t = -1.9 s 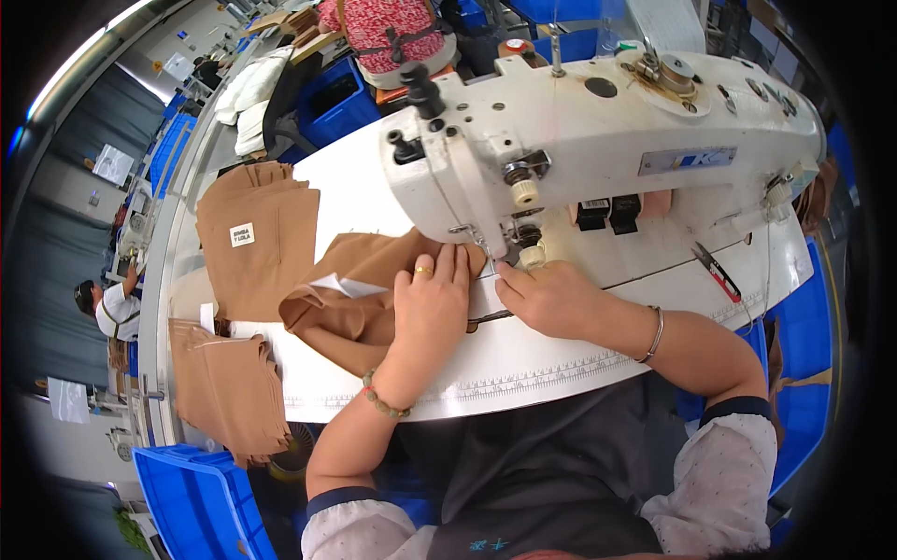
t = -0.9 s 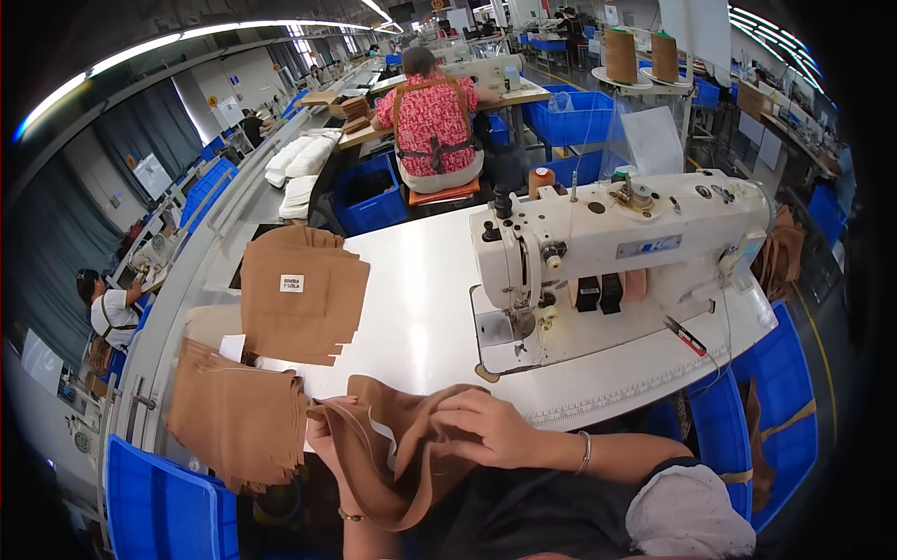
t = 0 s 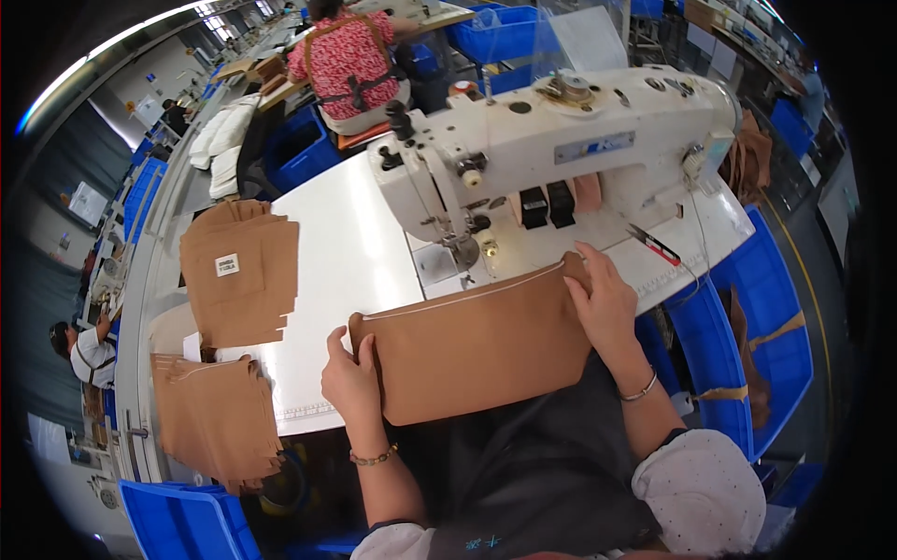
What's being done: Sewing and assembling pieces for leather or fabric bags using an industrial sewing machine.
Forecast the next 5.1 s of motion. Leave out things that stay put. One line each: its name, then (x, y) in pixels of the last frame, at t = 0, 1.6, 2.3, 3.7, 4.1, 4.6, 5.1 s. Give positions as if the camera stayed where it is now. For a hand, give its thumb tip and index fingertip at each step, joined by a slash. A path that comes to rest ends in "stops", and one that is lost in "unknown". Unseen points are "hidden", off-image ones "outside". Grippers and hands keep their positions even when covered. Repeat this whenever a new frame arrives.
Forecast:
sewn brown fabric bag lining: (474, 344) (741, 321) hidden (735, 317) stops
brown fabric panel with logo pocket: (238, 280) (238, 280) (245, 280) (376, 300) (456, 304) (419, 305) (377, 305)
brown fabric panel with white line: (220, 417) (220, 417) (220, 417) (371, 381) (379, 381) (378, 382) (395, 373)
left hand: (360, 340)/(342, 340) (331, 336)/(321, 329) (268, 302)/(270, 312) (420, 340)/(405, 333) (414, 317)/(400, 306) (436, 307)/(418, 293) (453, 313)/(429, 304)
right hand: (568, 280)/(577, 249) (747, 343)/(744, 326) (620, 337)/(610, 320) (465, 391)/(450, 367) (455, 400)/(456, 383) (450, 409)/(445, 386) (465, 290)/(472, 307)

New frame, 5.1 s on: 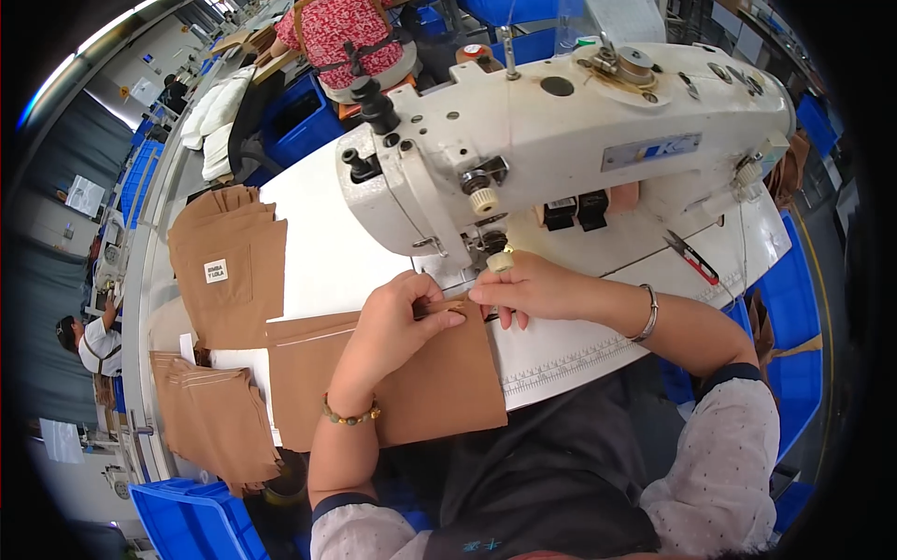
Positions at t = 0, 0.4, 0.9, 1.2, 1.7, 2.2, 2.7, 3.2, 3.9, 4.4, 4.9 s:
brown fabric panel with white line: (392, 381) (389, 379) (391, 381) (392, 382) (389, 380) (388, 377) (388, 375) (391, 374) (398, 363) stops
left hand: (457, 319)/(430, 309) (455, 307)/(435, 299) (453, 309)/(445, 308) (451, 311)/(444, 309) (445, 305)/(443, 305) (444, 289)/(440, 295) (457, 281)/(458, 279) (452, 283)/(444, 273) (458, 263)/(451, 242) (457, 264)/(447, 246) (443, 270)/(438, 254)
right hand: (472, 295)/(479, 311) (472, 293)/(467, 303) (477, 311)/(465, 305) (470, 312)/(469, 312) (468, 324)/(469, 320) (485, 325)/(504, 324) (494, 318)/(490, 309) (493, 318)/(487, 307) (493, 300)/(497, 296) (492, 294)/(497, 291) (489, 294)/(492, 288)

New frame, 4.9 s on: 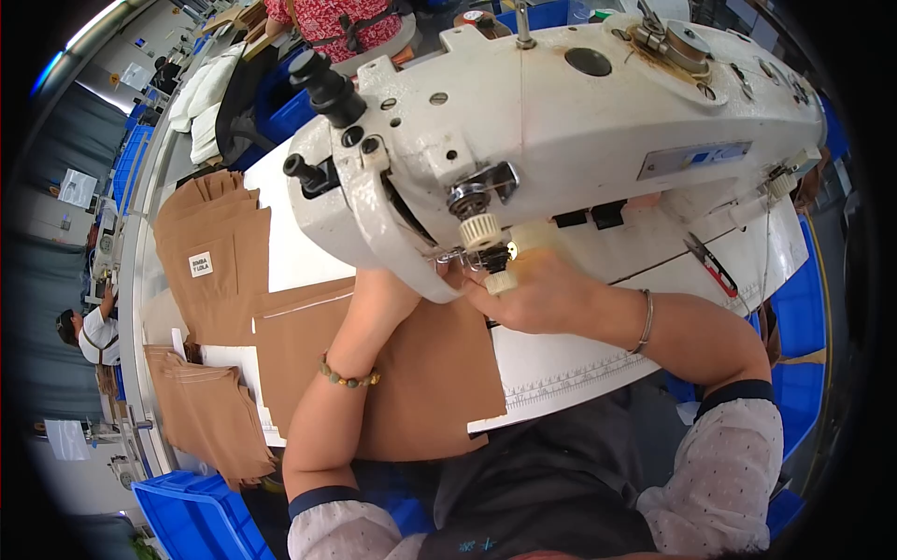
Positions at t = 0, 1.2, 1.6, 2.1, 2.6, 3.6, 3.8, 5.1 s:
brown fabric panel with white line: (395, 367) (395, 372) (402, 369) (395, 368) (390, 359) (372, 355) (364, 350) (353, 353)
black barcode label: (569, 218) (569, 218) (569, 218) (569, 218) (569, 218) (569, 218) (569, 218) (546, 241)
left hand: (440, 263)/(435, 245) (428, 276)/(414, 257) (431, 276)/(416, 260) (422, 267)/(412, 256) (367, 280)/(358, 257) (266, 377)/(245, 369) (257, 366)/(262, 386) (455, 347)/(465, 327)
right hand: (490, 294)/(493, 289) (499, 353)/(487, 332) (500, 346)/(487, 331) (498, 334)/(486, 321) (503, 331)/(492, 322) (507, 361)/(510, 352) (508, 363)/(498, 348) (570, 279)/(562, 267)

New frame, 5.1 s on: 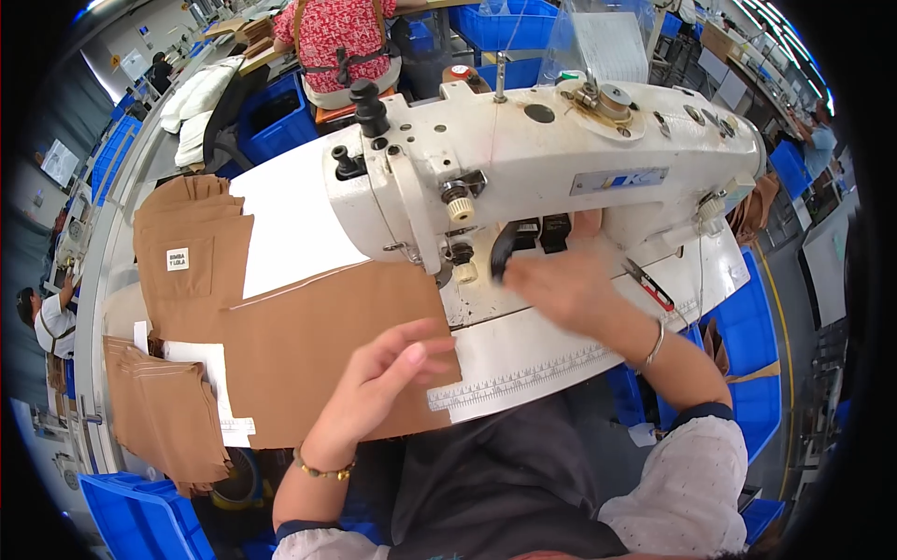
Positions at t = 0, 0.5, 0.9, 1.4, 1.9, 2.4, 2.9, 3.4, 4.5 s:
brown fabric panel with white line: (334, 347) (334, 347) (334, 347) (334, 347) (334, 347) (334, 347) (334, 347) (336, 345) (296, 335)
black barcode label: (502, 252) (432, 364) (455, 365) (439, 308) (422, 310) (422, 311) (406, 338) (453, 453) (416, 314)
black care label: (555, 234) (555, 234) (551, 237) (451, 303) (436, 306) (432, 309) (419, 335) hidden hidden
left hand: (420, 342)/(428, 329) (434, 341)/(440, 341) (452, 354)/(456, 357) (428, 316)/(425, 285) (416, 323)/(410, 310) (416, 322)/(411, 312) (413, 351)/(401, 345) (475, 469)/(469, 463) (414, 314)/(404, 312)
right hand: (521, 293)/(514, 282) (561, 237)/(559, 226) (546, 279)/(543, 268) (449, 311)/(450, 293) (461, 319)/(458, 305) (461, 318)/(461, 308) (462, 368)/(459, 350) (449, 375)/(449, 366) (469, 357)/(471, 353)

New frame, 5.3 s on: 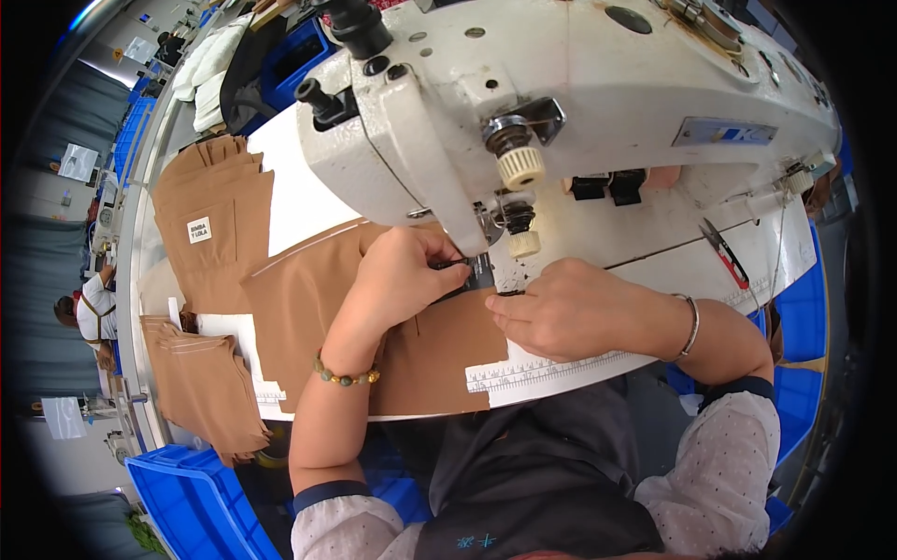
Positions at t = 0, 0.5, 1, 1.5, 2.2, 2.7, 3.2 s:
brown fabric panel with logo pocket: (437, 353) (438, 353) (437, 352) (438, 351) (424, 349) (457, 372) (462, 372)
brown fabric panel with white line: (322, 301) (324, 302) (323, 303) (325, 303) (345, 300) (351, 296) (360, 303)
black barcode label: (462, 273) (463, 274) (462, 274) (459, 273) (442, 277) hidden hidden
left hand: (458, 271)/(446, 267) (458, 271)/(445, 267) (462, 270)/(453, 266) (462, 272)/(452, 268) (360, 233)/(340, 220) (446, 331)/(437, 288) (445, 326)/(463, 279)
right hand: (524, 329)/(532, 320) (524, 328)/(532, 320) (517, 283)/(509, 273) (516, 289)/(499, 277) (510, 291)/(491, 278) (518, 289)/(495, 281) (518, 292)/(501, 283)

